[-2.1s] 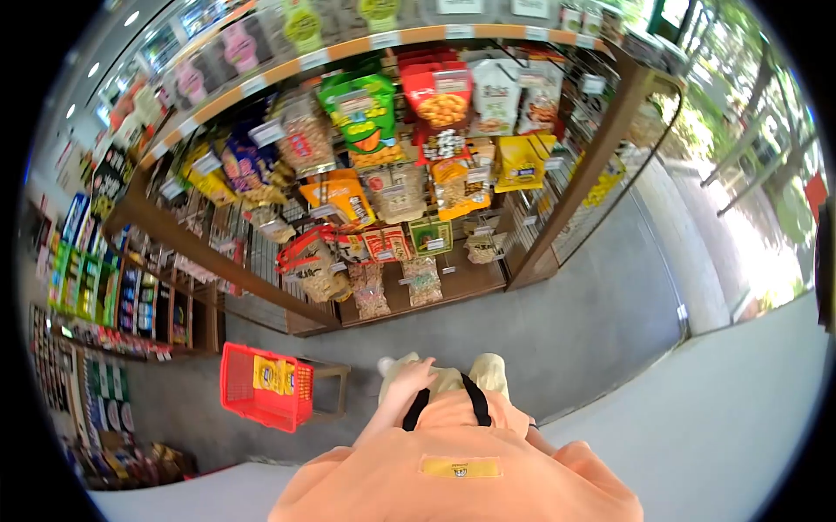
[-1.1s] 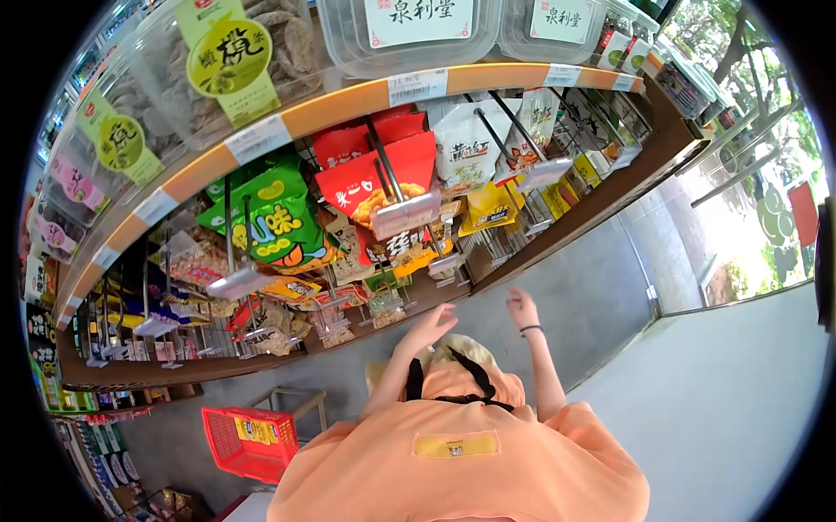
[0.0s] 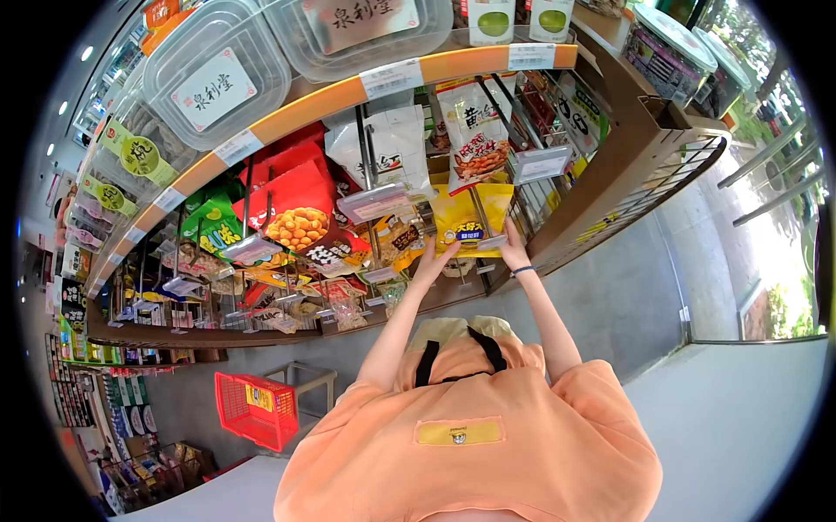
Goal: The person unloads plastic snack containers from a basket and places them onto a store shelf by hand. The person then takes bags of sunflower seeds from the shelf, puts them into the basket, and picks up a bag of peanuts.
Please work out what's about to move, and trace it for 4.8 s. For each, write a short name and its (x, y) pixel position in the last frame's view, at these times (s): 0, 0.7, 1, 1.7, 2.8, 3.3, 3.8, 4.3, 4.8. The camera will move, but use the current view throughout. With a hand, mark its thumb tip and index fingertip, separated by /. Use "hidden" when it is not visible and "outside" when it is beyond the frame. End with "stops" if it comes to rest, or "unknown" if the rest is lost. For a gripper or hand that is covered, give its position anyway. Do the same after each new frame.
yellow sunflower seed bag: (472, 222) (473, 233) (474, 236) (481, 264) (465, 316) (342, 401) (298, 463) (265, 458) (242, 423)
left hand: (459, 244)/(439, 234) (457, 256)/(453, 251) (458, 257)/(455, 255) (465, 288)/(463, 283) (460, 350)/(459, 340) (348, 428)/(353, 417) (312, 481)/(315, 473) (277, 473)/(281, 467) (252, 440)/(259, 436)
right hand: (491, 230)/(497, 214) (496, 257)/(496, 246) (498, 257)/(496, 250) (506, 287)/(504, 281) (497, 330)/(497, 320) (375, 396)/(375, 384) (311, 452)/(312, 444) (265, 451)/(272, 446) (242, 418)/(247, 414)

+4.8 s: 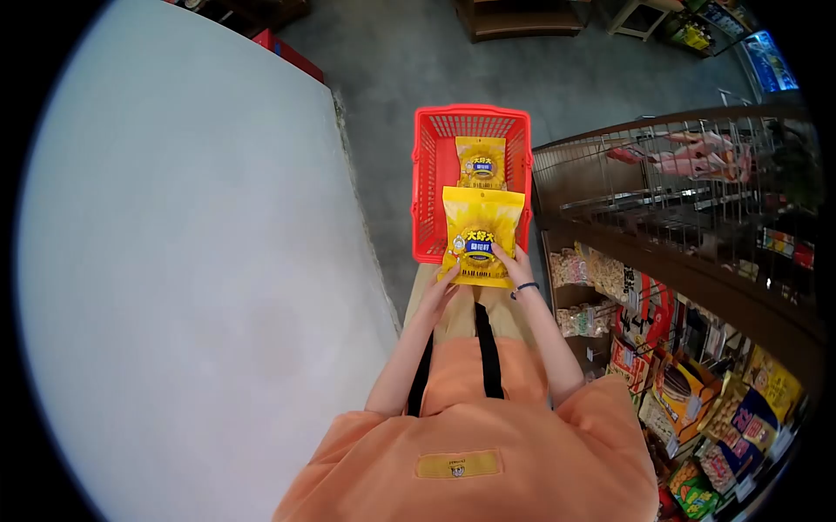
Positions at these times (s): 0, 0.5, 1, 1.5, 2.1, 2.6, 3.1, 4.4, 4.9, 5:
yellow sunflower seed bag: (481, 238) (459, 185) (455, 165) stops
left hand: (455, 268)/(456, 264) (441, 205)/(448, 208) (445, 185)/(450, 190) (449, 184)/(450, 190) (444, 215)/(450, 215) (378, 252)/(389, 252) (452, 387)/(458, 379) outside (610, 506)/(609, 502) (618, 504)/(619, 498)
right hand: (494, 245)/(495, 239) (470, 192)/(473, 191) (464, 170)/(469, 171) (465, 169)/(469, 171) (475, 212)/(485, 203) (472, 300)/(472, 294) (482, 384)/(484, 378) (487, 459)/(488, 455) (587, 491)/(589, 487) (603, 492)/(605, 489)

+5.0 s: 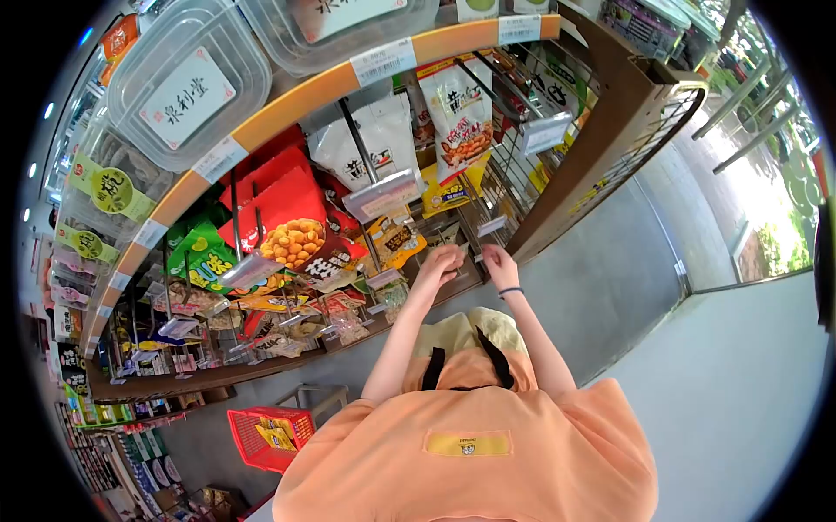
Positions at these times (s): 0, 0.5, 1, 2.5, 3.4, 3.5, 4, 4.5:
yellow sunflower seed bag: (452, 187) (452, 184) (453, 191) (484, 254) (404, 397) (382, 425) (322, 491) (285, 479)
left hand: (453, 255)/(456, 246) (442, 209)/(420, 206) (445, 211)/(434, 207) (471, 288)/(462, 290) (403, 428)/(400, 427) (385, 454)/(384, 453) (350, 511)/(350, 501) (307, 493)/(310, 485)
right hand: (485, 255)/(486, 247) (467, 194)/(485, 167) (463, 198)/(474, 183) (504, 278)/(514, 274) (434, 398)/(445, 395) (413, 421)/(421, 416) (340, 486)/(342, 478) (294, 476)/(295, 470)

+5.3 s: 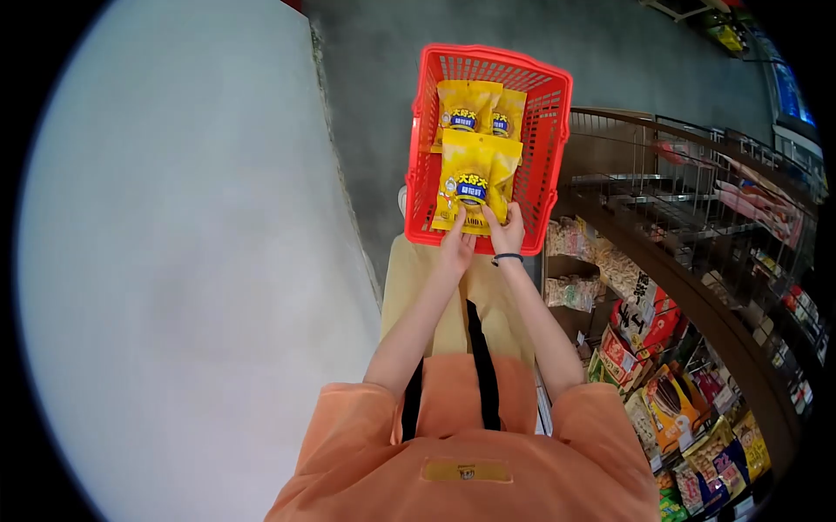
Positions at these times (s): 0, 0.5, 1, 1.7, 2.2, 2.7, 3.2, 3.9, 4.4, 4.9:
yellow sunflower seed bag: (474, 181) (458, 170) (460, 173) stops
left hand: (462, 210)/(460, 208) (446, 190)/(450, 194) (448, 195)/(447, 198) (410, 302)/(425, 294) (445, 420)/(444, 413) (466, 448)/(470, 444) (466, 465)/(472, 460) (554, 458)/(561, 453) (607, 463)/(619, 449) (618, 460)/(623, 449)
right hand: (486, 207)/(497, 210) (469, 188)/(478, 187) (467, 193)/(481, 190) (469, 234)/(479, 224) (464, 370)/(464, 368) (412, 411)/(409, 407) (442, 422)/(441, 418) (564, 460)/(567, 457) (613, 462)/(616, 465) (616, 453)/(617, 457)

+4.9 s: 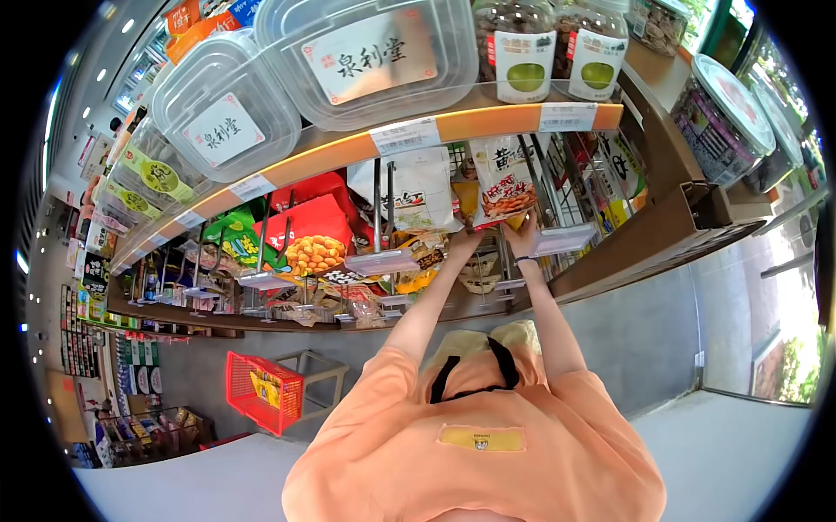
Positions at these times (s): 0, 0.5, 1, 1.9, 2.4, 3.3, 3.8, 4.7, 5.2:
yellow sunflower seed bag: (481, 209) (489, 239) (494, 264) (504, 315) (428, 386) (311, 467) (259, 431) (258, 397) (277, 387)
left hand: (484, 227)/(471, 222) (484, 263)/(467, 246) (477, 290)/(467, 284) (494, 347)/(473, 338) (426, 412)/(407, 400) (329, 480)/(326, 480) (267, 442)/(270, 444) (260, 403)/(264, 407) (275, 396)/(281, 398)
right hand: (504, 220)/(524, 203) (509, 240)/(522, 236) (514, 275)/(521, 268) (526, 322)/(525, 314) (453, 384)/(453, 374) (314, 460)/(317, 455) (262, 421)/(264, 417) (261, 391)/(262, 384) (284, 380)/(285, 373)

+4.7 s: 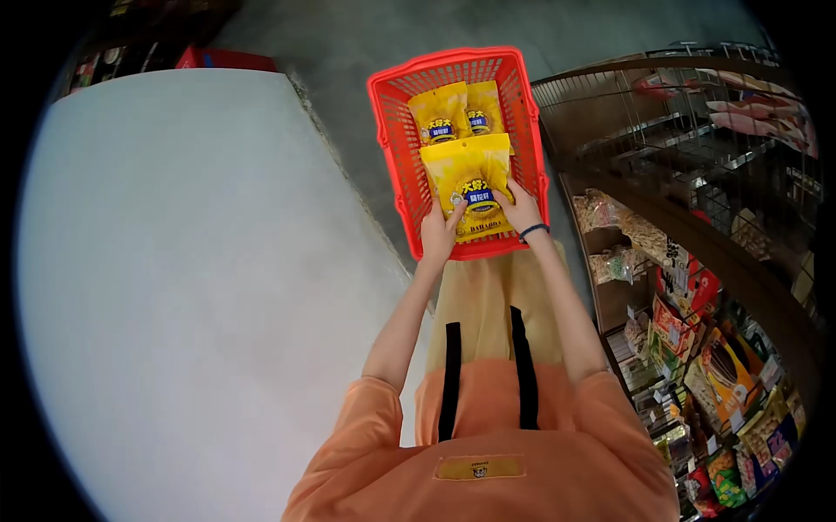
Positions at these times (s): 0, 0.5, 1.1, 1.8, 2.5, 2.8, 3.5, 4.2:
yellow sunflower seed bag: (473, 188) (485, 179) (487, 185) (486, 185) (487, 183) (492, 187) stops
left hand: (464, 203)/(446, 196) (474, 193)/(463, 190) (477, 194)/(463, 190) (469, 221)/(461, 216) (463, 218)/(457, 205) (457, 233)/(454, 221) (509, 389)/(514, 376) (568, 427)/(575, 413)
right hand: (494, 192)/(501, 176) (503, 184)/(509, 173) (506, 189)/(514, 182) (499, 208)/(507, 188) (497, 214)/(506, 199) (482, 228)/(487, 220) (556, 383)/(557, 377) (520, 412)/(517, 408)

